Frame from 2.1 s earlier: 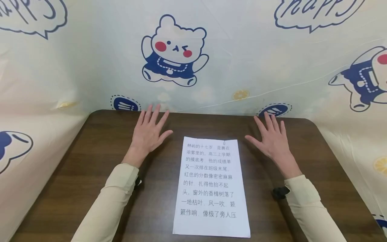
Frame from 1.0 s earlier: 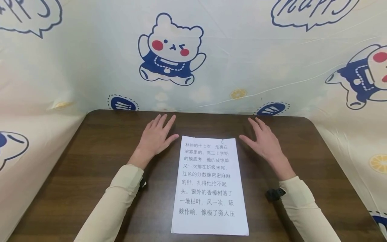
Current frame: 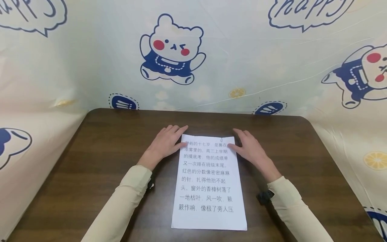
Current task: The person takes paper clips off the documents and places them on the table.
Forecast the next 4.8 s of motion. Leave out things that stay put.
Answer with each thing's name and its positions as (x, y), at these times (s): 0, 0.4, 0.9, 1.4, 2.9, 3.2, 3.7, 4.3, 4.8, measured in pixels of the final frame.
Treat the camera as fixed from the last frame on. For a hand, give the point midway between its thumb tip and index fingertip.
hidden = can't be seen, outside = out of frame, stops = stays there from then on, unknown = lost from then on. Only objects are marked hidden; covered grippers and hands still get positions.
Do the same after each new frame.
green paper clip: (221, 140) (221, 140) (221, 140) (221, 140) (221, 140) (221, 140) (221, 140) (230, 130) (232, 130)
right hand: (227, 138) (224, 141) (224, 142) (223, 142) (231, 134) (233, 130) (224, 133) (221, 135) (221, 136)

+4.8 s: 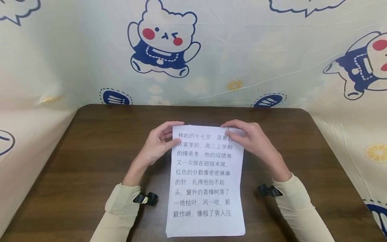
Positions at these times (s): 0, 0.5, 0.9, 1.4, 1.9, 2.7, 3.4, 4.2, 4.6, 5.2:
green paper clip: (227, 130) (226, 130) (224, 129) (221, 130) (223, 129) (224, 126) (238, 117) (256, 124) (259, 128) (255, 146)
right hand: (218, 132) (218, 132) (218, 131) (217, 130) (216, 128) (216, 126) (230, 116) (250, 123) (253, 128) (251, 147)

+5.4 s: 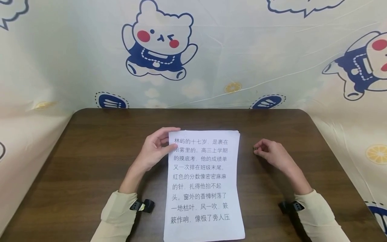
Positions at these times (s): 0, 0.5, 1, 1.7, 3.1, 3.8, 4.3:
right hand: (251, 151) (251, 150) (249, 124) (207, 119) (180, 133) (179, 132) (183, 127)

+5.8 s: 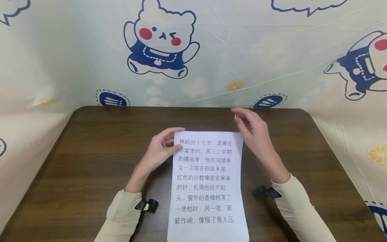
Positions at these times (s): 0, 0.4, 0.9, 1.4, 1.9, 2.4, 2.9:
white paper clip: (236, 116) (247, 122) (248, 143) (250, 150) stops
right hand: (229, 115) (241, 122) (244, 141) (245, 148) (244, 148) (247, 144) (248, 142)

